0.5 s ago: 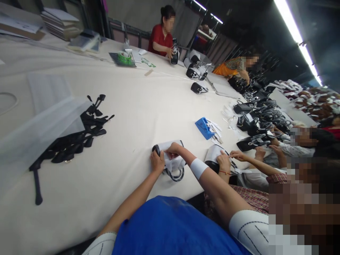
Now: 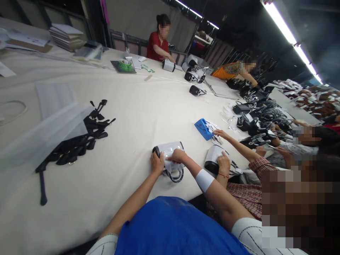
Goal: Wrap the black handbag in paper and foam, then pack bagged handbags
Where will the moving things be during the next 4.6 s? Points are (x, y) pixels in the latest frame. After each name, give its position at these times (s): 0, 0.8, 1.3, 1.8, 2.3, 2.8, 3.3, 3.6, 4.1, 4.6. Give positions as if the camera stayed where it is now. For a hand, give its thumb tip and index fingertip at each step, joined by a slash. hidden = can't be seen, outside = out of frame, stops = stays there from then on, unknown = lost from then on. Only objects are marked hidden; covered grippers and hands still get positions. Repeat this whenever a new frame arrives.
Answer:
black handbag wrapped in white paper and foam: (169, 156) (176, 156) (176, 154) (179, 156) (181, 152) (174, 142) (174, 142) (187, 148) (179, 158) (182, 158)
left hand: (161, 153)/(156, 151) (155, 152)/(156, 152) (179, 160)/(175, 149) (174, 169)/(173, 161) (183, 169)/(185, 165) (171, 129)/(169, 128) (170, 133)/(165, 129) (183, 149)/(184, 146) (184, 177)/(184, 179) (183, 175)/(188, 173)
right hand: (165, 161)/(174, 163) (183, 165)/(179, 160) (183, 157)/(182, 149) (194, 167)/(191, 164) (187, 179)/(182, 175) (194, 176)/(190, 174) (193, 176)/(189, 174) (192, 175)/(188, 174) (193, 174)/(190, 173) (187, 164)/(187, 155)

